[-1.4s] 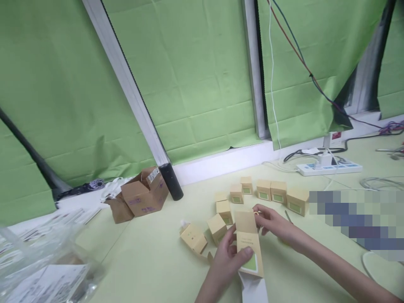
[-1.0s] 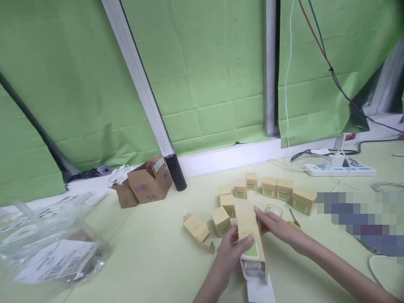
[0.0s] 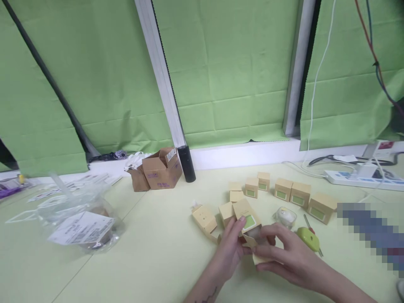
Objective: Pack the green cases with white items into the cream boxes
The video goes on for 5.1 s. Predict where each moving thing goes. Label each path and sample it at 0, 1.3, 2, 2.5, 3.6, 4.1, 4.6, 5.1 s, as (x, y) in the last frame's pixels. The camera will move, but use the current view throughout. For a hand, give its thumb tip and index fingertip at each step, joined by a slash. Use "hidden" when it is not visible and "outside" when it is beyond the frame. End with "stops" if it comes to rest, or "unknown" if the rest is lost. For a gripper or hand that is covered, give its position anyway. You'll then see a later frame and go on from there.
cream box with green label: (247, 221) (253, 227) (262, 237) (262, 240) (258, 199) stops
green case lid: (308, 238) (308, 238) (308, 238) (308, 238) (308, 238) (308, 238) (263, 214) (250, 216)
clear case base: (285, 219) (285, 219) (285, 219) (285, 219) (267, 229) (255, 232) (263, 256) (263, 256)
small white item: (286, 216) (286, 216) (286, 216) (286, 216) (264, 224) (302, 220) (286, 233) (282, 218)
left hand: (244, 219)/(251, 213) (256, 235)/(252, 213) (266, 255)/(254, 232) (263, 253)/(252, 225) (272, 236)/(268, 208) (260, 233)/(251, 217) (267, 232)/(256, 210) (247, 220)/(247, 210)
right hand: (260, 264)/(251, 252) (266, 266)/(254, 212) (260, 227)/(253, 223) (257, 225)/(251, 225) (265, 209)/(259, 220) (290, 234)/(289, 224) (274, 215)/(273, 231) (272, 207)/(272, 209)

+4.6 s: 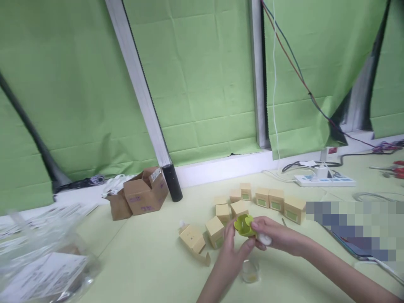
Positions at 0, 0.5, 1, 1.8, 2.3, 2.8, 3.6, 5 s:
green case lid: (244, 225) (234, 228) (241, 233) (242, 236) (243, 237) (245, 240) (244, 238) (235, 242)
small white item: (264, 239) (263, 226) (261, 229) (260, 243) (259, 243) (258, 239) (257, 239) (242, 244)
left hand: (250, 241)/(240, 222) (231, 233)/(232, 223) (237, 233)/(246, 230) (235, 232)/(246, 240) (237, 235)/(246, 240) (245, 243)/(241, 244) (234, 234)/(235, 224) (237, 239)/(239, 236)
right hand: (252, 223)/(254, 240) (253, 216)/(253, 219) (247, 228)/(245, 229) (250, 236)/(243, 236) (251, 238)/(248, 242) (251, 238)/(248, 242) (250, 253)/(240, 226) (243, 249)/(228, 233)

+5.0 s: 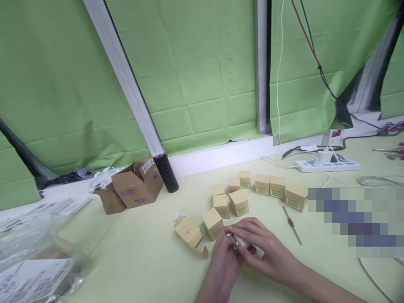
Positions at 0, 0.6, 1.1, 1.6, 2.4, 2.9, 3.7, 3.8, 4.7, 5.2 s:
cream box with green label: (189, 232) (189, 232) (189, 232) (189, 232) (189, 232) (187, 236) (256, 255) (256, 258) (230, 233) (232, 230)
green case lid: (234, 240) (233, 241) (239, 240) (249, 227) (250, 260) (248, 256) (254, 205) (256, 209) hidden hidden
clear case base: hidden hidden hidden (244, 257) (249, 269) (247, 264) (250, 207) hidden hidden hidden
small white item: (242, 242) (240, 244) (240, 239) (246, 221) hidden hidden hidden hidden hidden hidden
left hand: (235, 235)/(238, 232) (234, 236)/(236, 233) (235, 234)/(237, 224) (254, 262)/(238, 220) (239, 279)/(215, 215) (187, 219)/(180, 224) (250, 249)/(244, 226) (248, 250)/(241, 232) (222, 228)/(223, 225) (223, 229)/(223, 222)
right hand: (243, 246)/(225, 230) (242, 252)/(224, 230) (244, 251)/(231, 222) (249, 228)/(245, 219) (250, 275)/(230, 253) (251, 277)/(234, 252) (257, 204)/(251, 208) (252, 210)/(252, 216) (254, 281)/(230, 280) (250, 262)/(235, 260)

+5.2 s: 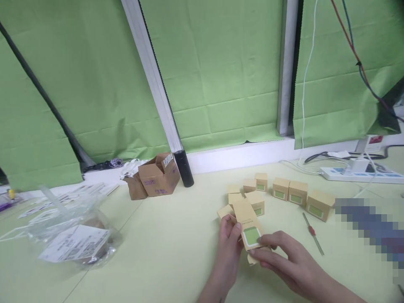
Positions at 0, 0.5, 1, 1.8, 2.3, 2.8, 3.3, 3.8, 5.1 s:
cream box with green label: (248, 226) (249, 228) (263, 243) (264, 250) hidden hidden (204, 213) (203, 206) (203, 206)
cream box with green label: (225, 214) (225, 214) (225, 214) (225, 214) (225, 214) (222, 218) (217, 208) stops
cream box with green label: (234, 189) (234, 189) (234, 189) (234, 189) (234, 189) (234, 189) (234, 189) (228, 179) (235, 252)
cream box with green label: (261, 182) (261, 182) (261, 182) (261, 182) (261, 182) (261, 182) (259, 181) (254, 174) hidden
cream box with green label: (281, 189) (281, 189) (281, 189) (281, 189) (281, 189) (272, 193) (259, 201) stops
cream box with green label: (298, 193) (298, 193) (298, 193) (298, 193) (296, 192) (289, 196) (274, 200) stops
cream box with green label: (319, 205) (319, 205) (319, 205) (319, 205) (316, 207) (307, 199) (290, 202) (290, 202) hidden
left hand: (240, 222)/(240, 217) (244, 226)/(242, 213) (264, 265)/(253, 226) (271, 260)/(256, 229) unknown
right hand: (266, 257)/(251, 253) (270, 256)/(259, 242) (264, 227)/(258, 224) (257, 227)/(254, 225) (286, 186)/(295, 173) (279, 192)/(268, 184) (260, 186)/(252, 176) (248, 179)/(246, 176) unknown

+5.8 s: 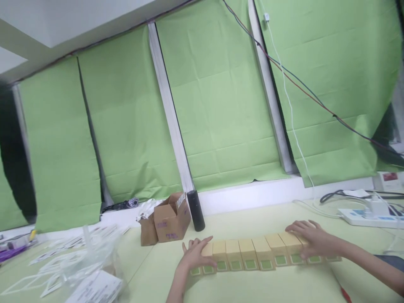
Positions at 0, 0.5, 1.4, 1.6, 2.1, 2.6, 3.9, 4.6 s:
cream box with green label: (234, 255) (242, 248) (260, 241) stops
cream box with green label: (195, 264) (206, 256) (218, 248) stops
cream box with green label: (207, 258) (218, 251) (238, 239) stops
cream box with green label: (220, 256) (229, 250) (247, 240) stops
cream box with green label: hidden hidden (265, 290) (271, 287) (267, 288) (264, 279) (250, 263) (268, 273)
cream box with green label: (293, 248) (301, 243) (317, 240) stops
cream box with green label: (313, 251) (317, 243) (333, 239) stops
cream box with green label: (249, 254) (257, 248) (273, 240) stops
cream box with green label: (263, 253) (271, 247) (286, 238) stops
cream box with green label: (278, 251) (285, 246) (300, 241) stops
green-lidded clear case: hidden hidden hidden hidden hidden hidden (290, 295) outside
left hand: (216, 269)/(212, 240) (227, 256)/(220, 235) outside/(257, 267) (277, 301)/(271, 271) outside/(265, 271) (262, 296)/(276, 283) (251, 264)/(248, 255) (258, 276)/(242, 262)
right hand: (299, 252)/(287, 233) (307, 243)/(296, 226) outside/(268, 265) (287, 302)/(273, 276) outside/(286, 300) (284, 290)/(272, 283) (284, 298)/(270, 263) (282, 293)/(276, 293)

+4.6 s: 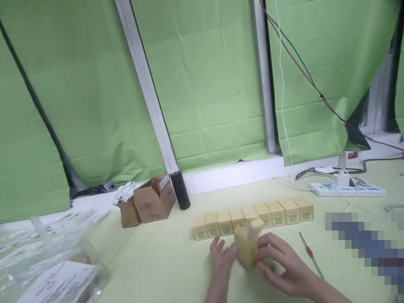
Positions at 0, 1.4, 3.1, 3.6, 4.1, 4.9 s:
cream box with green label: (200, 227) (196, 226) (215, 235) (196, 244) (176, 253) (176, 253)
cream box with green label: (212, 225) (212, 225) (212, 225) (206, 233) (208, 239) (202, 235)
cream box with green label: (247, 243) (163, 258) (153, 264) stops
left hand: (237, 247)/(222, 235) (170, 235)/(149, 232) (220, 235)/(221, 232) unknown
right hand: (259, 260)/(253, 261) (196, 234)/(194, 218) (247, 253)/(229, 243) (207, 227)/(198, 213) (217, 240)/(207, 228) (245, 224)/(245, 228)

